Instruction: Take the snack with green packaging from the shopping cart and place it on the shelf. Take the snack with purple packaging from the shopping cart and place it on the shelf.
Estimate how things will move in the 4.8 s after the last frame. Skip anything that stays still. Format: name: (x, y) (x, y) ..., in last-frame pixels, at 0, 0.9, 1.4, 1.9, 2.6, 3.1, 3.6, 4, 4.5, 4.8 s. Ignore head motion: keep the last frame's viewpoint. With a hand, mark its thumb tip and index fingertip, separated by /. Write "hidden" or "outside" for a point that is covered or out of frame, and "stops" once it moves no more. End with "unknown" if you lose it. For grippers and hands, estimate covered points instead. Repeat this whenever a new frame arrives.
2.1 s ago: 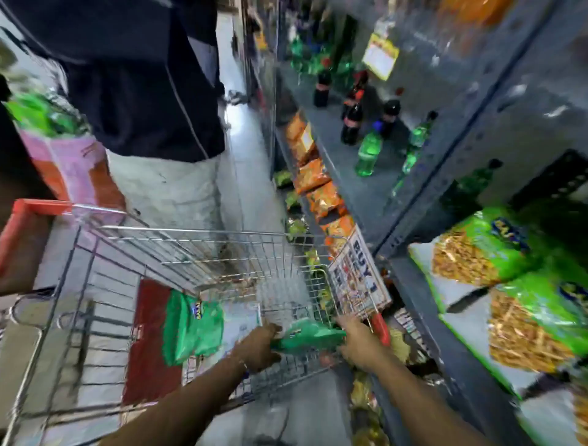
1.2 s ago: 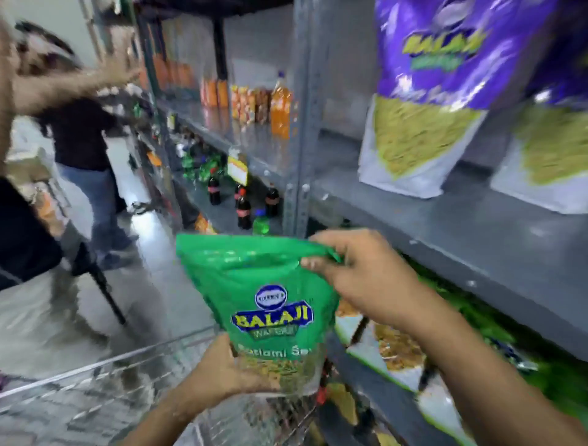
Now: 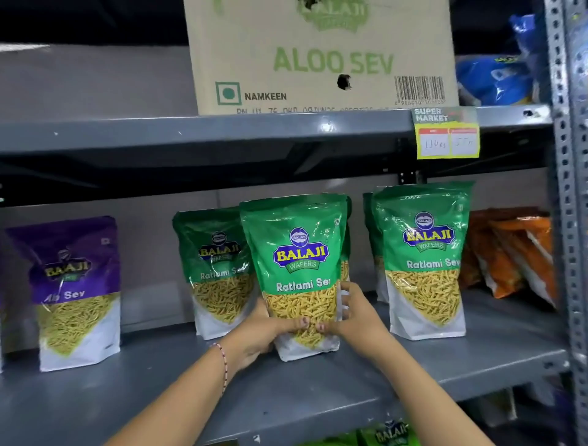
green Balaji Ratlami Sev bag: (300, 274) (269, 277) stops
left hand: (309, 327)/(293, 295) outside/(11, 386) unknown
right hand: (315, 330)/(331, 288) (49, 437)/(71, 367) unknown

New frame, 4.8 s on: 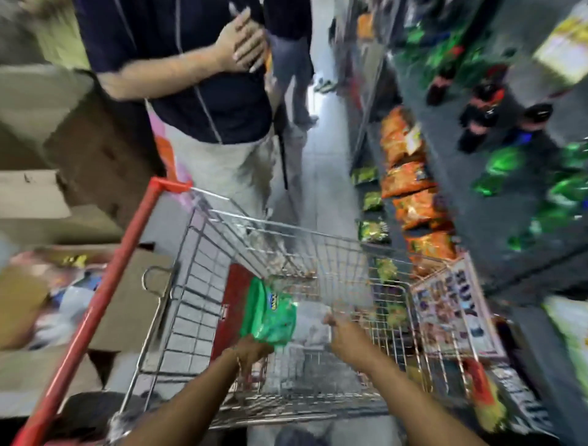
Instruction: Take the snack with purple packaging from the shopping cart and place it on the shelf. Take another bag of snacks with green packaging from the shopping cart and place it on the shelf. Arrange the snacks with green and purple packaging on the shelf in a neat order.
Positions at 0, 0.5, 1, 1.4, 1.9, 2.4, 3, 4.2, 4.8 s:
green Balaji Ratlami Sev bag: (285, 319) (282, 313) (287, 303) (315, 278) (517, 273) hidden hidden hidden hidden
left hand: (276, 346)/(276, 350) (266, 326)/(268, 342) (268, 321)/(267, 323) (324, 289)/(324, 303) (442, 316)/(422, 251) unknown
right hand: (330, 346)/(324, 323) (324, 350)/(308, 325) (328, 352)/(317, 322) (321, 299)/(312, 304) (437, 350)/(468, 290) unknown

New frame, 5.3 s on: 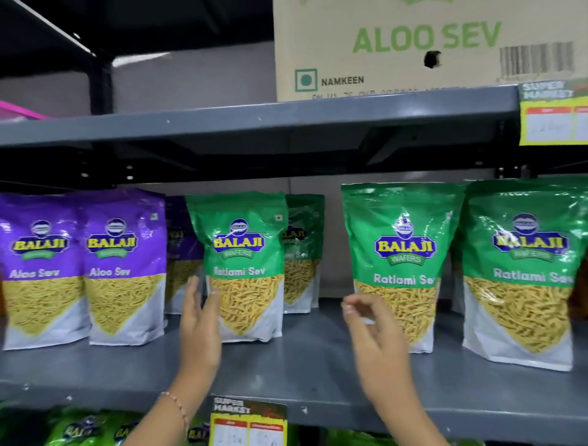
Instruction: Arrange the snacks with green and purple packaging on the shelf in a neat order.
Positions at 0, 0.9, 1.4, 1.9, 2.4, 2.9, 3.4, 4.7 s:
green Balaji Ratlami Sev bag: (400, 265) (400, 265) (400, 265) (400, 265) (400, 265) (402, 266) (394, 266) (329, 266)
purple Balaji Aloo Sev bag: (125, 267) (125, 267) (125, 267) (125, 267) (125, 267) (125, 267) (125, 267) (149, 267)
green Balaji Ratlami Sev bag: (242, 267) (277, 271) (279, 270) (279, 270) (277, 270) (276, 269) (272, 268) (268, 268)
left hand: (215, 289)/(202, 276) (231, 300)/(249, 304) (234, 301)/(250, 306) (238, 304)/(253, 306) (240, 309)/(255, 309) (266, 333)/(265, 299) (267, 329)/(265, 300) (116, 307)/(125, 296)
right hand: (347, 309)/(347, 305) (289, 328)/(297, 301) (290, 331)/(301, 301) (289, 335)/(299, 304) (282, 337)/(297, 305) (370, 324)/(456, 283) (357, 324)/(435, 277) (121, 335)/(147, 296)

